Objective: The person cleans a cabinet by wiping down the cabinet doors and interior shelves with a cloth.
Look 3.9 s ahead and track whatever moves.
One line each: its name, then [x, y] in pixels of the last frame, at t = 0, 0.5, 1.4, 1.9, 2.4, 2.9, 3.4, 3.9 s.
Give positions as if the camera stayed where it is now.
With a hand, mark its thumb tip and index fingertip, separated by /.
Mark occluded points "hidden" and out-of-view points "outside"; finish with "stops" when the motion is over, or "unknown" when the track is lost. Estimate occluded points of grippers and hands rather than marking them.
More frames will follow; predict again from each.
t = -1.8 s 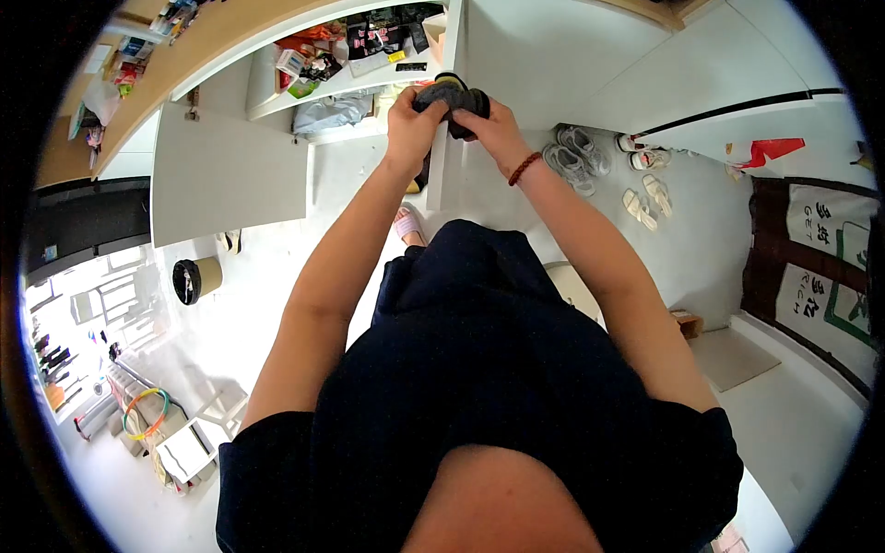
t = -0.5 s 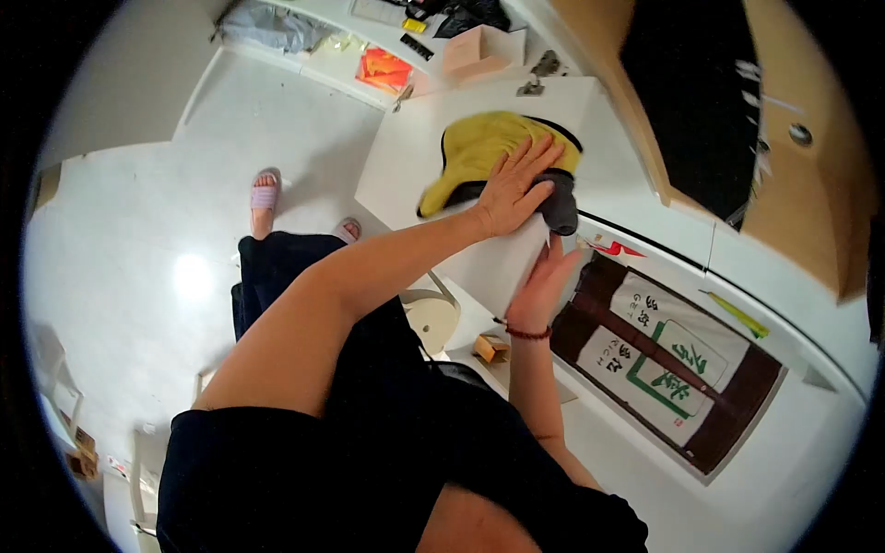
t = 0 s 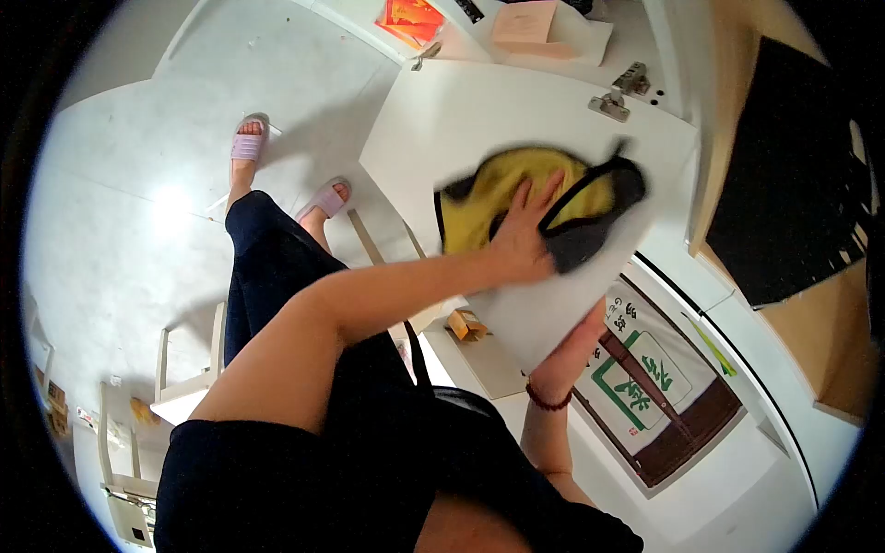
yellow and grey cleaning cloth: [539, 207] [563, 245] [696, 359] [656, 166] [507, 259] [583, 179] [592, 153] [628, 177]
white cabinet door: [505, 194] [535, 184] [608, 328] [584, 311] [596, 309] [589, 282] [564, 227] [553, 215]
left hand: [561, 244]/[582, 200] [576, 298]/[601, 253] [615, 323]/[660, 277] [576, 294]/[622, 240] [635, 290]/[624, 222] [609, 283]/[621, 230] [594, 258]/[631, 204] [594, 225]/[654, 196]
right hand: [592, 310]/[593, 278] [612, 324]/[598, 287] [710, 395]/[716, 363] [691, 163]/[704, 154] [519, 262]/[518, 243] [602, 189]/[586, 159] [561, 155]/[610, 158] [608, 185]/[641, 184]

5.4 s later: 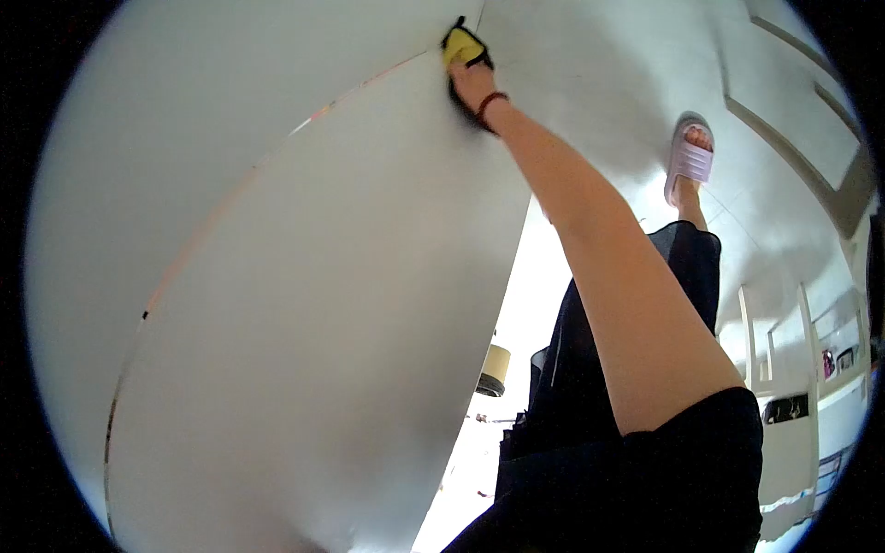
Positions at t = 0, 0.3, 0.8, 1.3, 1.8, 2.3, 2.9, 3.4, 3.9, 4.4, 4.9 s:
yellow and grey cleaning cloth: [466, 66] [500, 170] [493, 212] [425, 378] [409, 466] [403, 538] outside outside outside [568, 548] [475, 435]
white cabinet door: [325, 304] [320, 294] [299, 376] outside outside outside outside outside outside [351, 549] [339, 541]
left hand: outside/[339, 543] outside/[333, 539] outside outside outside outside outside outside [469, 545]/[481, 544] [515, 505]/[517, 490] [437, 411]/[451, 409]
right hand: [450, 59]/[459, 69] [483, 163]/[492, 171] [477, 209]/[488, 205] [416, 399]/[414, 375] [412, 483]/[394, 478] outside outside outside outside outside [458, 503]/[439, 496]

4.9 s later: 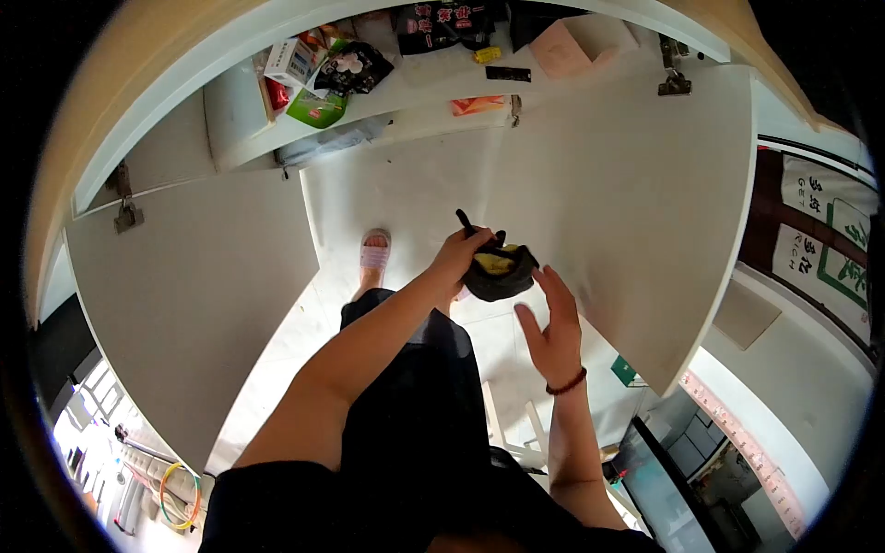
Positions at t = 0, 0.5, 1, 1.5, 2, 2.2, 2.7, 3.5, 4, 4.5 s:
yellow and grey cleaning cloth: [498, 268] [394, 162] [415, 136] [392, 147] [384, 151] [382, 152] [384, 150] [373, 164] [373, 215] [358, 316]
flat clear plastic sleeve with label: hidden [430, 75] [430, 75] [430, 75] [430, 75] [430, 75] [430, 75] [438, 95] [450, 195] [405, 317]
black snack packet with red lettering: [440, 25] [440, 25] [440, 25] [443, 41] [437, 52] [451, 48] [431, 42] stops
small yellow packet: [487, 54] [487, 54] [482, 62] [501, 39] stops
left hand: [485, 229]/[492, 236] [389, 132]/[396, 118] [414, 98]/[414, 103] [398, 110]/[394, 117] [391, 116]/[383, 121] [389, 118]/[386, 125] [389, 116]/[384, 121] [383, 128]/[373, 130] [396, 186]/[381, 190] [373, 293]/[369, 289]
right hand: [521, 309]/[541, 273] [440, 99]/[438, 83] [475, 76]/[484, 60] [485, 36]/[520, 26] [468, 40]/[491, 39] [493, 43]/[502, 44] [516, 53]/[516, 49] [470, 73]/[472, 54] [456, 173]/[456, 175] [441, 295]/[438, 290]

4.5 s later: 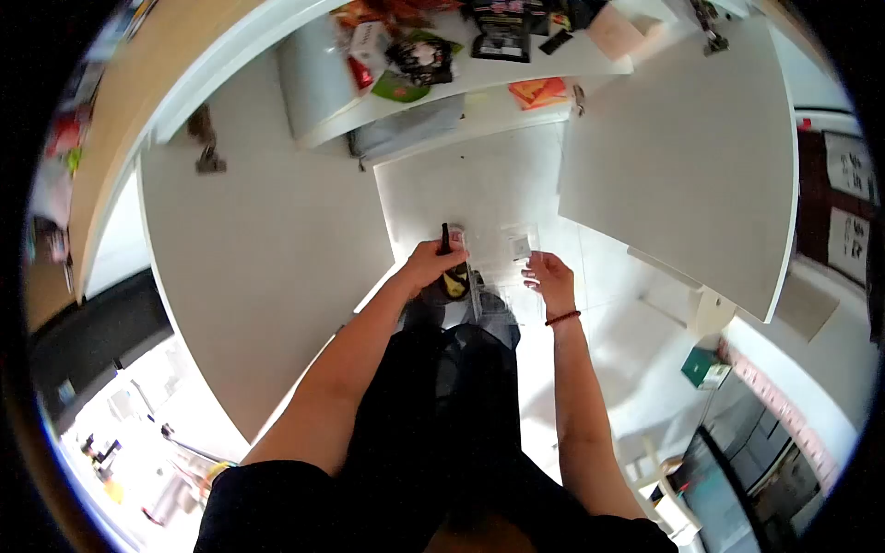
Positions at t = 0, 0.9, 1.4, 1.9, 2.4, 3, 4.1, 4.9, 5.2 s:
yellow and grey cleaning cloth: [448, 281] [374, 376] [402, 338] [416, 307] [395, 286] [397, 281] [391, 267] [399, 273] [397, 274]
flat clear plastic sleeve with label: [501, 274] [377, 343] [398, 295] [391, 252] [362, 234] [360, 224] [354, 215] [362, 219] [360, 223]
crumpled clear plastic bag: hidden hidden hidden hidden [265, 60] [265, 60] [259, 66] [263, 79] [257, 91]
left hand: [465, 255]/[459, 255] [365, 356]/[367, 356] [387, 318]/[391, 318] [395, 291]/[401, 290] [374, 270]/[381, 269] [375, 266]/[383, 266] [370, 252]/[378, 253] [378, 258]/[385, 259] [375, 261]/[383, 261]
right hand: [533, 257]/[529, 255] [402, 226]/[413, 219] [392, 62]/[401, 38] [297, 33]/[300, 26] outside [230, 2]/outside [239, 5]/[238, 0] [250, 30]/[248, 17] [253, 84]/[251, 69]

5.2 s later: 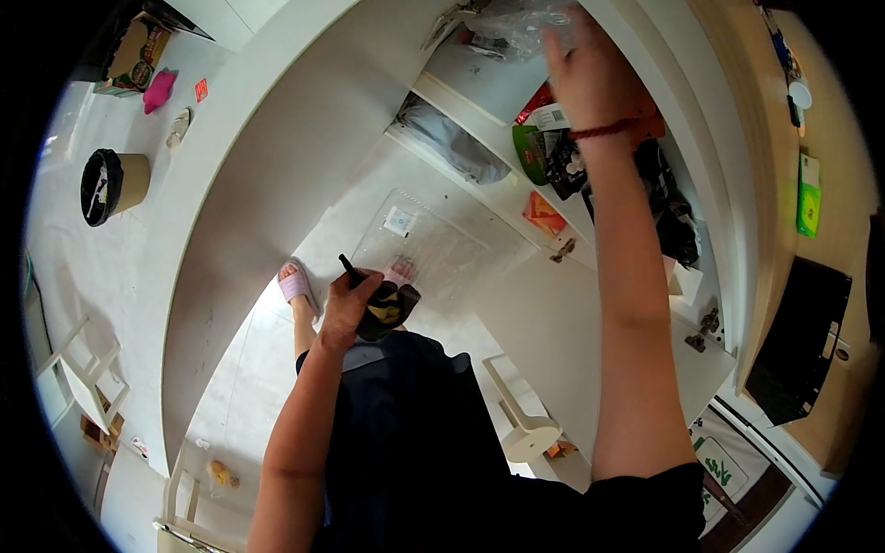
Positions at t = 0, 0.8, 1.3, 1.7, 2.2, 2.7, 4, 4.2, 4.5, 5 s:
yellow and grey cleaning cloth: [389, 307] [386, 308] [381, 319] [381, 322] [383, 320] [403, 311] [402, 327] stops
flat clear plastic sleeve with label: [426, 252] [425, 251] [419, 262] [420, 265] [420, 266] [433, 241] [443, 262] stops
crumpled clear plastic bag: [519, 30] hidden hidden [504, 55] [467, 128] [421, 230] [409, 256] stops
black pouch with pale picture: [566, 166] [566, 166] [566, 166] [566, 166] [566, 166] [566, 166] [595, 168] [604, 176] [611, 185] [618, 184]
green pouch with white label: [531, 153] [531, 153] [531, 153] [531, 153] [531, 153] [531, 153] [531, 153] [531, 153] [531, 153] [548, 148]

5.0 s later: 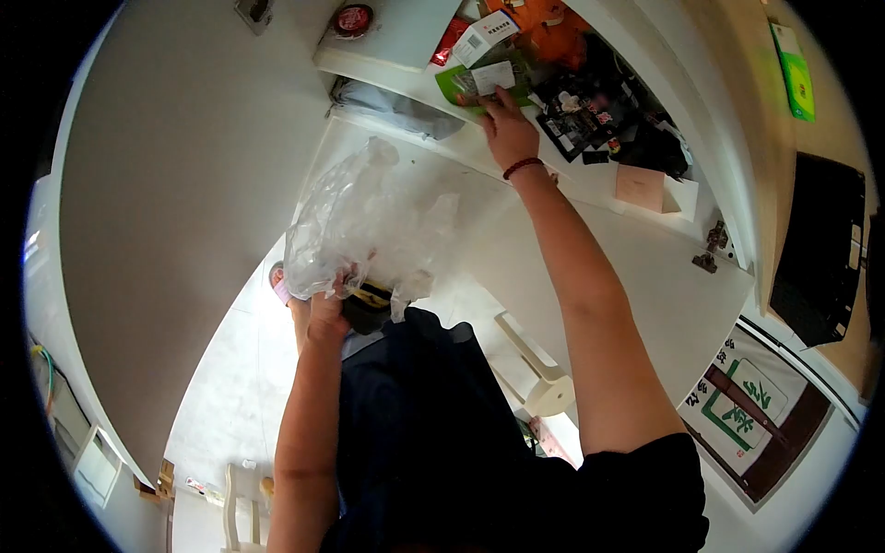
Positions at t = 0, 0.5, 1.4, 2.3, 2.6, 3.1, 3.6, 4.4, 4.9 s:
yellow and grey cleaning cloth: [368, 306] [362, 306] [295, 398] [138, 408] [132, 399] [109, 385] [123, 411] [393, 405] [507, 263]
flat clear plastic sleeve with label: [382, 225] [375, 224] [300, 343] [79, 292] [75, 259] [74, 256] [74, 256] [74, 256] hidden
crumpled clear plastic bag: [353, 228] [345, 229] [299, 350] [70, 287] [73, 257] [75, 260] [75, 260] [75, 260] hidden
green pouch with white label: [483, 82] [506, 93] [512, 105] stops
left hand: [344, 266]/[341, 249] [336, 267]/[337, 254] [271, 362]/[273, 345] [127, 419]/[131, 403] [124, 408]/[128, 394] [98, 386]/[102, 374] [109, 413]/[107, 383] [369, 406]/[397, 368] [483, 192]/[484, 206]
right hand: [482, 120]/[488, 102] [534, 119]/[527, 105] [304, 356]/[311, 330] [71, 305]/[82, 294] [71, 272]/[82, 264] [96, 321]/[104, 319] [122, 409]/[116, 387] [411, 402]/[415, 379] [541, 268]/[534, 257]

